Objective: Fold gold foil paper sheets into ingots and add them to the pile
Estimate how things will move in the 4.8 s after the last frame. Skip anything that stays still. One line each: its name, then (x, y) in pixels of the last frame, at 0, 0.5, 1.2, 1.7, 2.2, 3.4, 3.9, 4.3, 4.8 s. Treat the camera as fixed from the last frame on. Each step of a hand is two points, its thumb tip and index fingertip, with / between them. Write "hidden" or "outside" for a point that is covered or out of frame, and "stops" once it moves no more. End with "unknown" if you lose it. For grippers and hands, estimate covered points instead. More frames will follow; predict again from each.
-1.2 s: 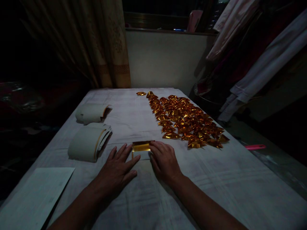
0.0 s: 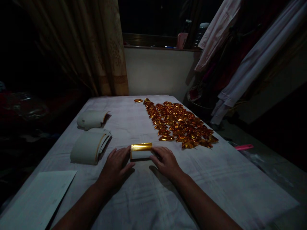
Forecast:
gold foil paper sheet: (141, 151) (144, 154) (145, 154) (141, 158) (139, 153) stops
left hand: (131, 162)/(131, 147) (133, 163)/(132, 164) (133, 159)/(133, 149) (132, 152)/(129, 155) (137, 166)/(139, 158) (131, 156)/(133, 151) (143, 173)/(146, 158) stops
right hand: (151, 157)/(150, 148) (152, 161)/(149, 151) (155, 152)/(153, 155) (148, 151)/(147, 142) (145, 148)/(144, 137) (148, 153)/(147, 155) (147, 152)/(148, 154) (148, 150)/(148, 153) (151, 148)/(149, 147)

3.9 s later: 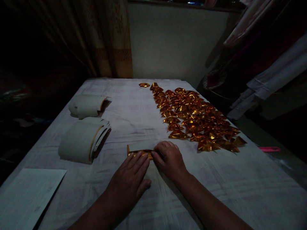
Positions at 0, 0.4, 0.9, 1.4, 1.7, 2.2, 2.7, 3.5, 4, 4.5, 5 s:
left hand: (148, 179)/(151, 160) (148, 180)/(152, 159) (150, 181)/(151, 159) (150, 181)/(151, 158) (151, 182)/(151, 158) (134, 187)/(135, 164) (133, 182)/(134, 163) (139, 176)/(145, 165) (138, 162)/(141, 159) (136, 158)/(137, 158) (135, 154)/(134, 157)
right hand: (153, 151)/(154, 154) (154, 149)/(154, 152) (159, 148)/(156, 147) (148, 173)/(145, 153) (151, 177)/(147, 157) (151, 175)/(151, 154) (133, 183)/(131, 160) (145, 165)/(141, 162) (146, 167)/(142, 158) (143, 157)/(143, 160) (142, 153)/(143, 155)

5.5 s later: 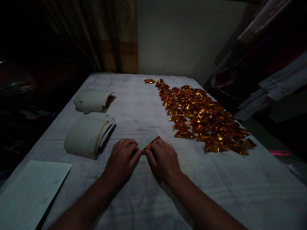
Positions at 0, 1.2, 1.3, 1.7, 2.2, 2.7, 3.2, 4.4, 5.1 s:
gold foil paper sheet: (145, 146) (145, 146) (145, 146) (145, 146) (146, 146) (146, 146) (146, 145) (150, 150) (147, 145)
left hand: (140, 151)/(138, 154) (140, 151)/(137, 156) (140, 152)/(137, 155) (140, 152)/(137, 154) (141, 152)/(138, 154) (139, 151)/(138, 153) (139, 152)/(138, 153) (144, 157)/(144, 152) (139, 152)/(139, 154)
right hand: (147, 149)/(149, 151) (147, 150)/(150, 152) (147, 150)/(150, 152) (148, 150)/(149, 152) (148, 152)/(148, 153) (146, 151)/(149, 153) (152, 152)/(149, 153) (160, 156)/(152, 148) (156, 149)/(152, 145)

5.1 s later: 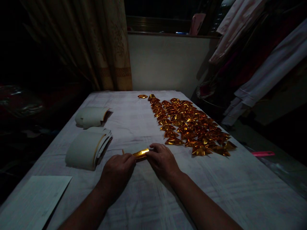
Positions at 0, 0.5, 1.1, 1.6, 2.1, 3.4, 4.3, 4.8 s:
left hand: (133, 161)/(134, 163) (137, 167)/(141, 163) (138, 171)/(146, 164) (138, 171)/(146, 161) (138, 171)/(147, 163) (135, 175)/(145, 165) (136, 174)/(144, 166) (136, 172)/(142, 167)
right hand: (149, 157)/(145, 154) (144, 170)/(142, 169) (147, 165)/(148, 165) (148, 161)/(150, 164) (148, 160)/(151, 163) (148, 160)/(148, 161) (145, 162)/(148, 161) (152, 159)/(148, 159)

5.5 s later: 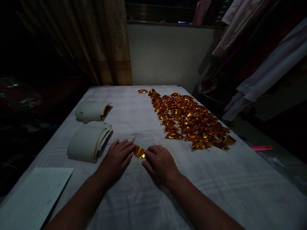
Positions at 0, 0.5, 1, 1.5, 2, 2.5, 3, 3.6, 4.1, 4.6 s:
left hand: (132, 154)/(136, 147) (134, 158)/(137, 152) (136, 157)/(137, 157) (135, 153)/(135, 153) (135, 152)/(135, 152) (133, 155)/(130, 157) (132, 155)/(130, 156) (139, 173)/(140, 153) (137, 158)/(134, 160) (137, 159)/(140, 157)
right hand: (144, 162)/(144, 157) (144, 161)/(145, 156) (146, 159)/(146, 156) (149, 150)/(150, 152) (150, 150)/(150, 152) (145, 154)/(141, 147) (146, 168)/(146, 149) (147, 168)/(147, 149) (155, 157)/(153, 145) (156, 158)/(153, 146)

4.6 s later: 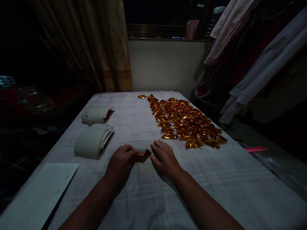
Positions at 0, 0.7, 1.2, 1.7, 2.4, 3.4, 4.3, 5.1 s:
left hand: (135, 157)/(139, 154) (143, 162)/(151, 156) (139, 160)/(144, 157) (142, 164)/(145, 161) (139, 169)/(147, 164) unknown
right hand: (153, 156)/(150, 146) (157, 155)/(148, 145) (150, 155)/(146, 152) (147, 159)/(145, 159) (145, 156)/(146, 156) (144, 157)/(145, 156) (146, 152)/(147, 152) (150, 145)/(143, 140)

